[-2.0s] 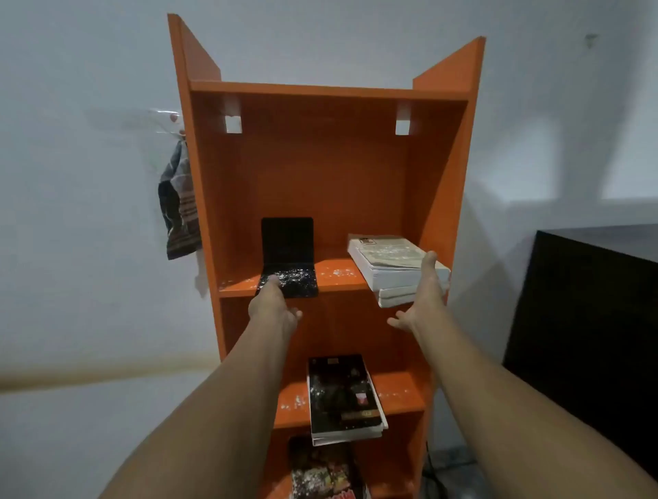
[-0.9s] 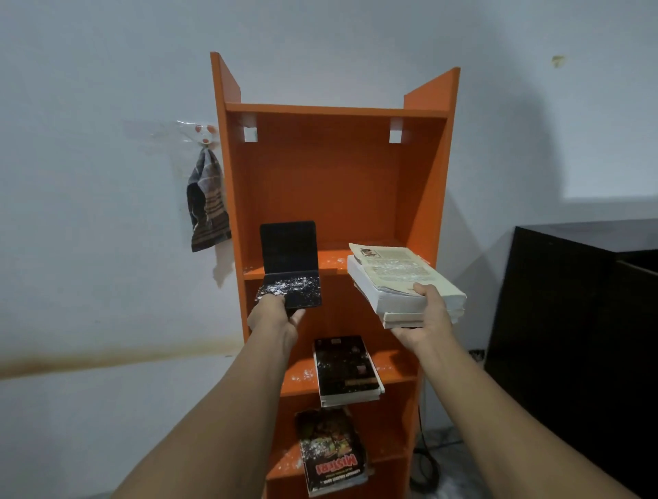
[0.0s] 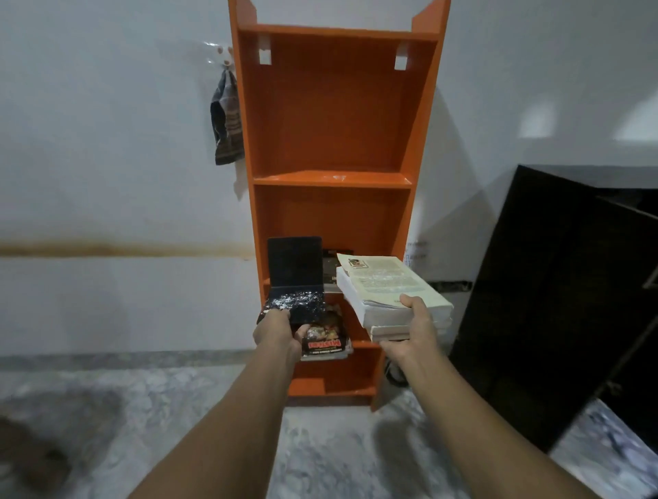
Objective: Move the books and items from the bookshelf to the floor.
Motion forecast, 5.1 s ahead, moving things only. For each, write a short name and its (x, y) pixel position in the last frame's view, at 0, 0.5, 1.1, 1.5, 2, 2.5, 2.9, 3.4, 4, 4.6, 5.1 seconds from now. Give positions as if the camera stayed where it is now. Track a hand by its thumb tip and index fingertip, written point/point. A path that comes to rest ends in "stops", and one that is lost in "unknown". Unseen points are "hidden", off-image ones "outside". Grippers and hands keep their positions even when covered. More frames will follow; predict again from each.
black metal bookend: (295, 283) (296, 358) (304, 413) (306, 431) (305, 443) (304, 458) stops
stack of cream-covered books: (392, 293) (372, 372) (350, 419) (353, 435) (349, 445) (349, 455) (347, 450) stops
stack of black-covered books: (331, 266) (331, 266) (331, 266) (331, 266) (331, 266) (331, 266) (331, 266) (331, 266) (331, 266) (339, 276) (338, 294)
stack of worn Misteri magazines: (325, 334) (325, 334) (325, 334) (325, 334) (325, 334) (325, 334) (325, 334) (325, 334) (344, 323) (365, 316) (375, 333)
left hand: (293, 316)/(289, 311) (293, 386)/(291, 380) (302, 431)/(300, 429) (309, 448)/(307, 446) (307, 467)/(305, 464) (302, 482)/(299, 498) (300, 469)/(302, 478) (296, 385)/(298, 386) (315, 294)/(318, 296) (333, 281)/(331, 288) (334, 306)/(331, 314)
right hand: (389, 296)/(398, 299) (366, 372)/(372, 372) (346, 415)/(348, 418) (346, 433)/(350, 436) (342, 455)/(348, 451) (343, 475)/(348, 481) (356, 465)/(353, 469) (328, 341)/(323, 351) (327, 335)/(331, 336) (345, 329)/(349, 329) (350, 354)/(353, 353)

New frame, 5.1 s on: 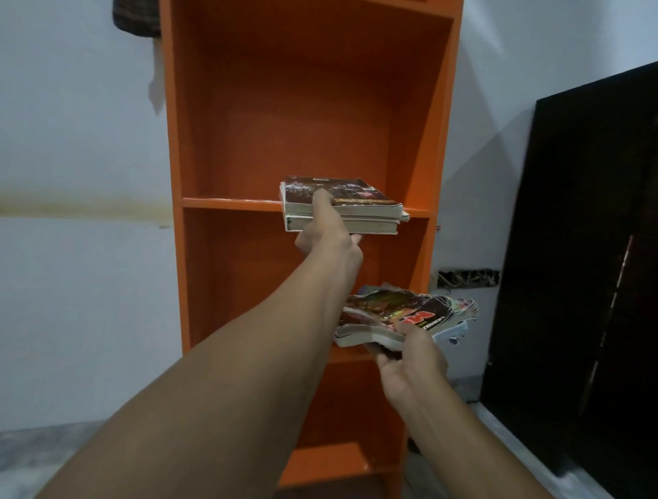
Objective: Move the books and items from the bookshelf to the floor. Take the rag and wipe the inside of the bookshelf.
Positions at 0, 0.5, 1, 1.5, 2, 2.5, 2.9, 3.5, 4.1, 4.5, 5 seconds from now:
stack of black-covered books: (342, 204) (345, 304) outside outside outside hidden hidden hidden hidden hidden hidden
stack of worn Misteri magazines: (403, 316) (422, 373) (467, 433) (403, 488) outside outside outside outside hidden hidden hidden
left hand: (343, 200)/(337, 217) (360, 310)/(343, 315) outside outside outside outside outside (239, 281)/(231, 287) outside outside outside
right hand: (383, 322)/(390, 322) (466, 441)/(477, 445) outside outside outside outside outside (305, 317)/(311, 293) outside outside outside

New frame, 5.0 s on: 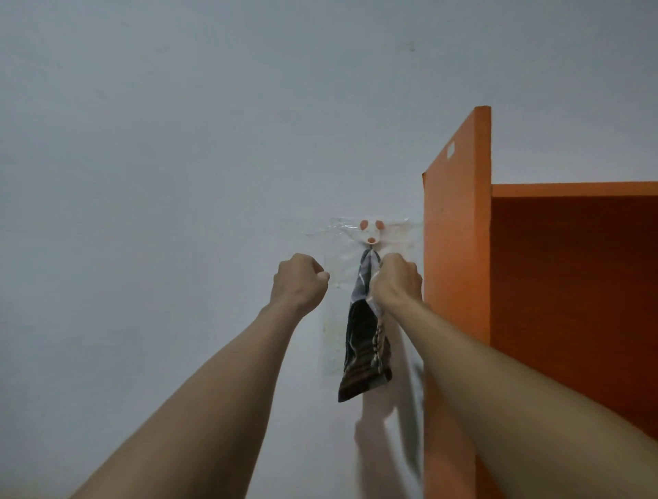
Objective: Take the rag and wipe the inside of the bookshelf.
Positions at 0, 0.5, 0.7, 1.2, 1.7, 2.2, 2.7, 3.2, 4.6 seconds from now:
gray plaid rag: (365, 327) (365, 327) (362, 319) (354, 298) (341, 344) (417, 407) hidden hidden outside
left hand: (321, 272)/(322, 278) (359, 267)/(353, 272) (358, 265)/(361, 270) (349, 257)/(346, 255) (357, 294)/(344, 290) (376, 291)/(385, 290) (651, 386)/outside unknown
right hand: (379, 263)/(379, 274) (376, 260)/(379, 260) (380, 265)/(375, 272) (381, 241)/(376, 247) (390, 281)/(382, 267) (430, 374)/(417, 343) outside unknown

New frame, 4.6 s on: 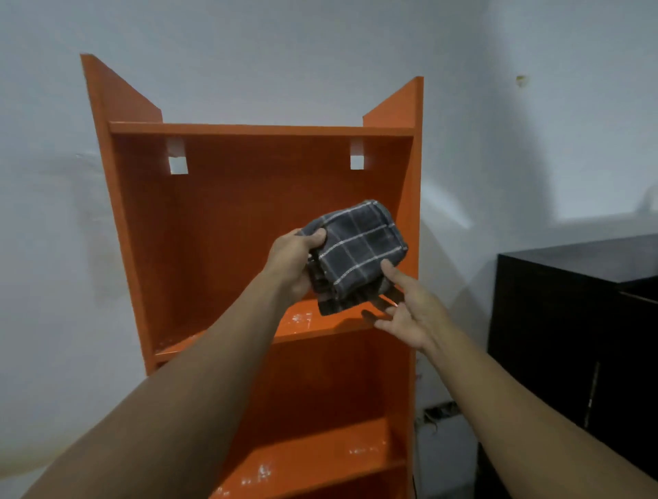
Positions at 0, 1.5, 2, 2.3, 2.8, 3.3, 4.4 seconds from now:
gray plaid rag: (354, 254) (351, 298) (400, 322) (373, 264) (353, 303) (350, 289) (279, 330)
left hand: (327, 236)/(329, 231) (333, 312)/(326, 305) (339, 317)/(327, 316) (337, 317)/(329, 315) (322, 312)/(328, 310) (285, 299)/(296, 299) (236, 320)/(253, 324)
right hand: (378, 264)/(372, 272) (363, 300)/(359, 297) (401, 309)/(402, 306) (375, 256)/(379, 253) (361, 314)/(362, 312) (351, 299)/(348, 294) (294, 338)/(291, 338)

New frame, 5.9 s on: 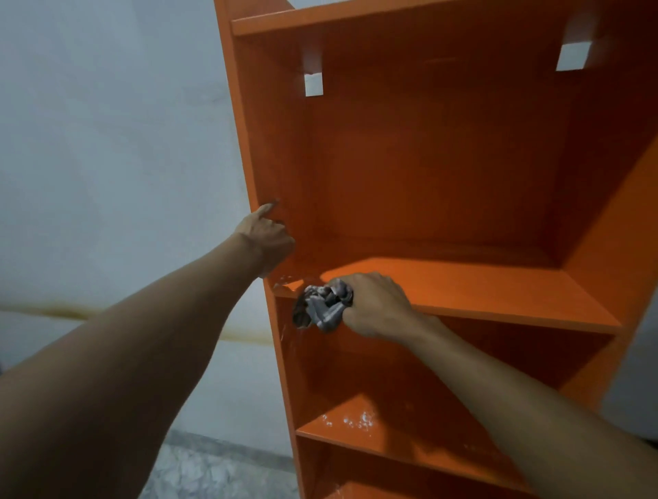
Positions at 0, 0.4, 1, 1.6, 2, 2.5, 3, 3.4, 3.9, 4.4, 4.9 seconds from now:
gray plaid rag: (324, 305) (343, 261) (320, 239) (294, 283) (306, 286) (289, 310) (410, 323) (544, 339) (548, 339) (532, 393) (548, 365)
right hand: (346, 312)/(329, 307) (351, 270)/(348, 261) (331, 248)/(329, 238) (318, 289)/(316, 289) (328, 289)/(292, 276) (299, 318)/(279, 311) (428, 325)/(394, 315) (577, 354)/(525, 332) (585, 346)/(564, 312) (561, 410)/(553, 380) (567, 367)/(553, 339)

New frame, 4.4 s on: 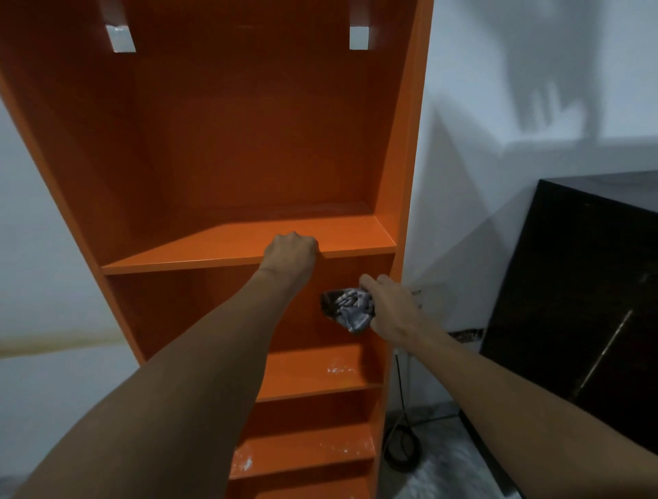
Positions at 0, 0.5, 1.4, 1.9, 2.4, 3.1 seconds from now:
gray plaid rag: (349, 308) (343, 280) (338, 358) (335, 337) (349, 401) (335, 396)
left hand: (299, 250)/(303, 250) (316, 313)/(318, 270) (321, 362)/(325, 360) (321, 371)/(311, 366) (312, 381)/(309, 368) (311, 384)/(303, 375)
right hand: (368, 314)/(360, 293) (353, 278)/(345, 260) (349, 361)/(351, 359) (345, 334)/(339, 328) (361, 401)/(339, 396) (341, 400)/(328, 398)

